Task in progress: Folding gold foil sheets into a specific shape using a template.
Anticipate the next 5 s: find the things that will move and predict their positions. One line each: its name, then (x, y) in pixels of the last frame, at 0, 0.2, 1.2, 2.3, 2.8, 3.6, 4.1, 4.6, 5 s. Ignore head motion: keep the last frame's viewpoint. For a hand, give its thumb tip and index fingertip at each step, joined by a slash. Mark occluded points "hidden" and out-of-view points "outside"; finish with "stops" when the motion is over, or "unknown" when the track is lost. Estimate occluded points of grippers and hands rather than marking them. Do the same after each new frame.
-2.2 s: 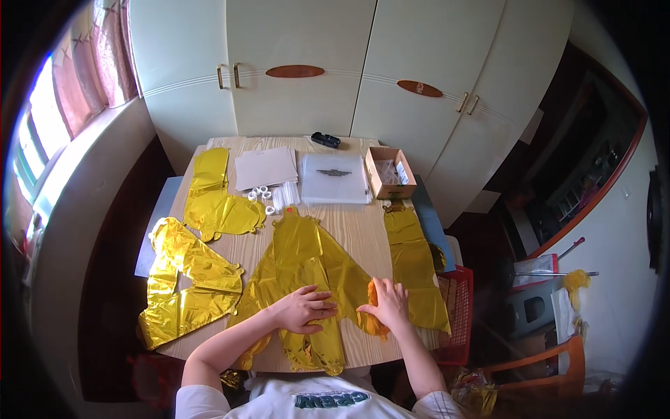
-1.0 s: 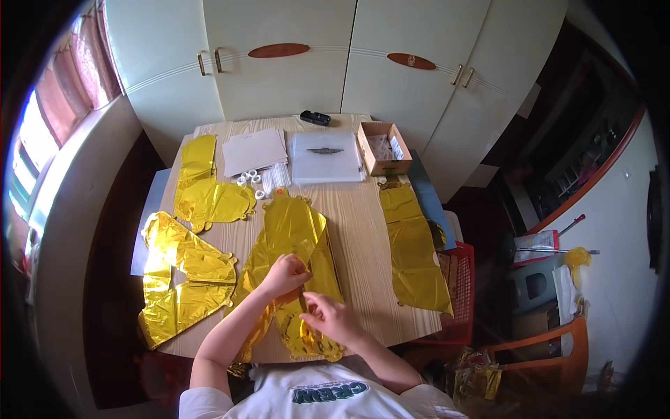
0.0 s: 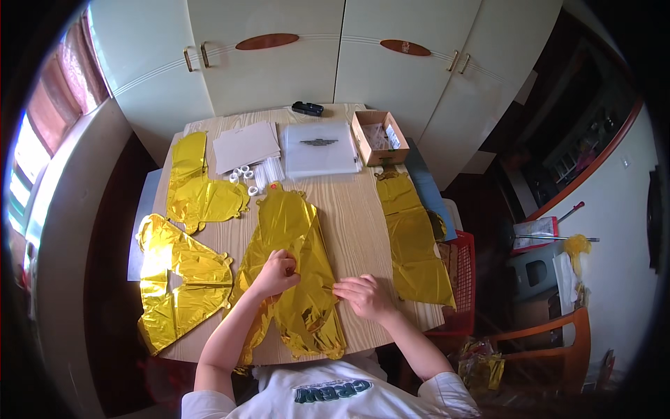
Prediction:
left hand: (296, 277)/(289, 274) (296, 277)/(289, 274) (329, 290)/(331, 277) (321, 262)/(320, 257) (322, 240)/(318, 235) (320, 274)/(317, 242) (315, 269)/(315, 245) stops

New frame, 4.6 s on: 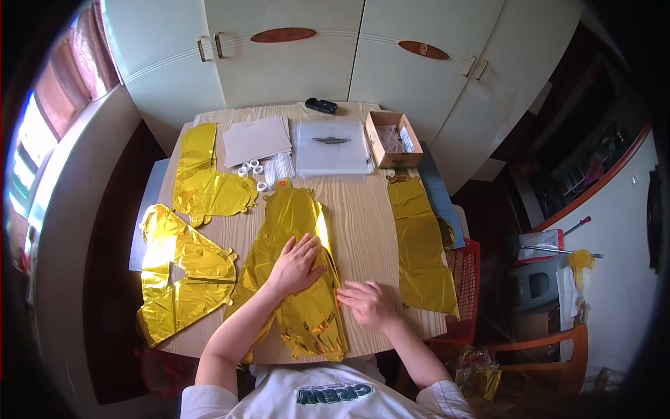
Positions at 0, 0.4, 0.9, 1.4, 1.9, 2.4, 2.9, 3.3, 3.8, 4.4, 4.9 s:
left hand: (323, 268)/(319, 243) (322, 270)/(319, 242) (320, 270)/(319, 242) (322, 271)/(326, 246) (333, 306)/(338, 293) (333, 280)/(332, 270) (326, 240)/(324, 237) (330, 234)/(320, 223) (336, 252)/(322, 211) (266, 271)/(263, 252) (282, 274)/(279, 255)
right hand: (351, 301)/(340, 296) (353, 300)/(341, 293) (350, 301)/(341, 296) (349, 302)/(342, 301) (349, 302)/(343, 300) (348, 302)/(344, 301) (349, 302)/(343, 301) (349, 303)/(342, 300) (348, 301)/(344, 300) (338, 273)/(339, 254) (334, 260)/(338, 239)

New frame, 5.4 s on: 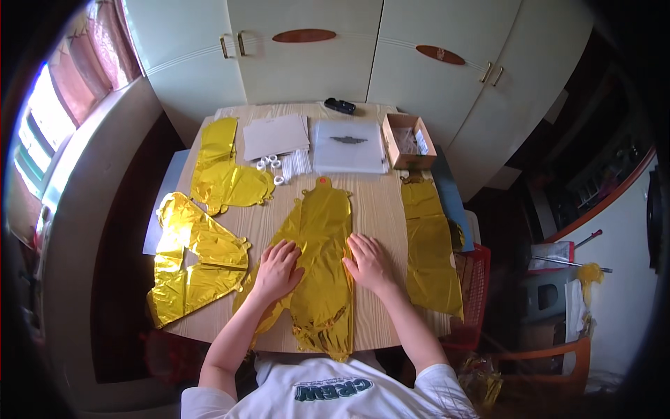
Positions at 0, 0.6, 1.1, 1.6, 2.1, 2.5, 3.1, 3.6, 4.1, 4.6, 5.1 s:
left hand: (300, 269)/(297, 249) (301, 269)/(296, 247) (246, 301)/(229, 291) (251, 312)/(234, 309) (279, 312)/(268, 314) (336, 309)/(328, 306) (305, 287)/(307, 262) (304, 294)/(304, 263) (304, 302)/(300, 263) (304, 308)/(296, 260) (302, 311)/(296, 259)
right hand: (345, 257)/(351, 236) (344, 258)/(350, 238) (317, 281)/(310, 264) (309, 308)/(300, 304) (306, 292)/(303, 282) (319, 279)/(324, 262) (334, 280)/(329, 277) (334, 284)/(330, 282) (334, 284)/(328, 281) (334, 284)/(327, 279) (311, 309)/(299, 297)

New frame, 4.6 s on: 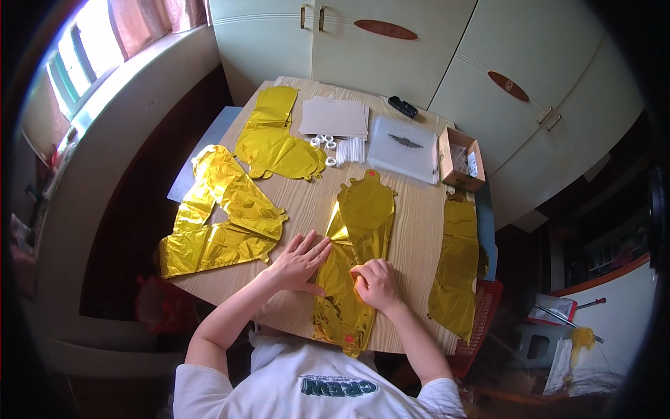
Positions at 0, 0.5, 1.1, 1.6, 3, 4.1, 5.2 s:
left hand: (322, 295)/(328, 245) (319, 296)/(328, 244) (330, 268)/(330, 227) (336, 235)/(336, 206) (328, 229)/(327, 202) (331, 273)/(332, 233) (331, 269)/(335, 236)
right hand: (360, 278)/(355, 271) (330, 297)/(322, 282) (327, 304)/(312, 289) (326, 305)/(313, 290) (351, 299)/(340, 289) (373, 287)/(370, 272) (373, 288)/(369, 274)

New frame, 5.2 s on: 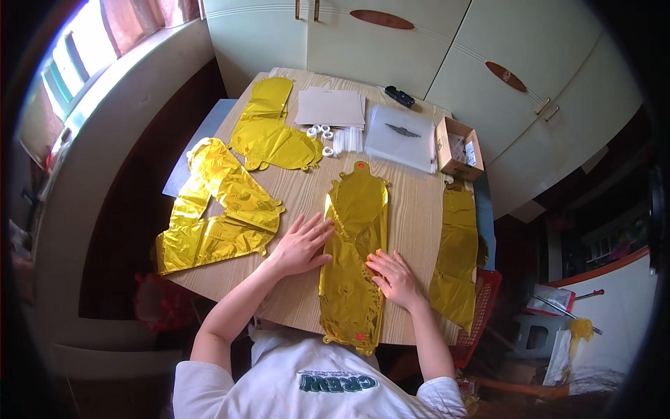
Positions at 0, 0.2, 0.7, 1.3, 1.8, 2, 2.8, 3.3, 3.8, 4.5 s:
left hand: (331, 260)/(334, 225) (345, 274)/(354, 248) (346, 273)/(353, 243) (338, 246)/(325, 214) unknown
right hand: (373, 278)/(369, 263) (373, 278)/(369, 263) (373, 277)/(369, 262) (389, 200)/(386, 191) (386, 201)/(382, 190) (386, 201)/(383, 188) (375, 271)/(374, 253) unknown

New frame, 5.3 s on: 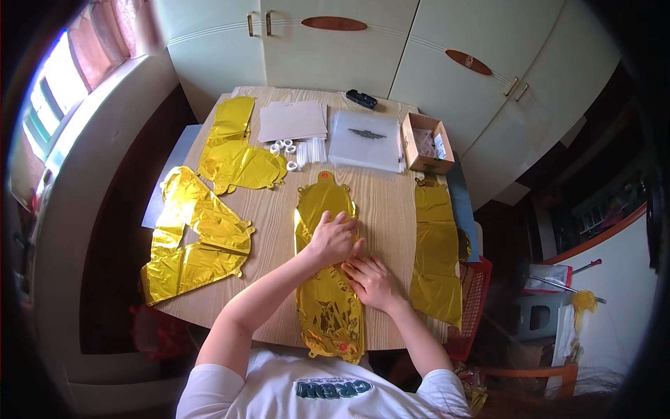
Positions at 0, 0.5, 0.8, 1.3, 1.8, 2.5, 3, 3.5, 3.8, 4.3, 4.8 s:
left hand: (361, 241)/(355, 223) (358, 250)/(355, 204) (357, 254)/(355, 202) (356, 257)/(354, 203) (357, 258)/(355, 203) (357, 258)/(355, 202) (357, 255)/(355, 203) (360, 229)/(358, 189) (359, 208)/(349, 172) (307, 231)/(305, 216) (307, 271)/(302, 238)
right hand: (350, 281)/(345, 266) (351, 280)/(345, 266) (359, 271)/(351, 261) (376, 254)/(362, 253) (377, 278)/(363, 274) (381, 301)/(366, 296) (383, 304)/(367, 300) (383, 304)/(367, 299) (385, 303)/(366, 298) (372, 279)/(359, 278) (338, 242)/(330, 232)

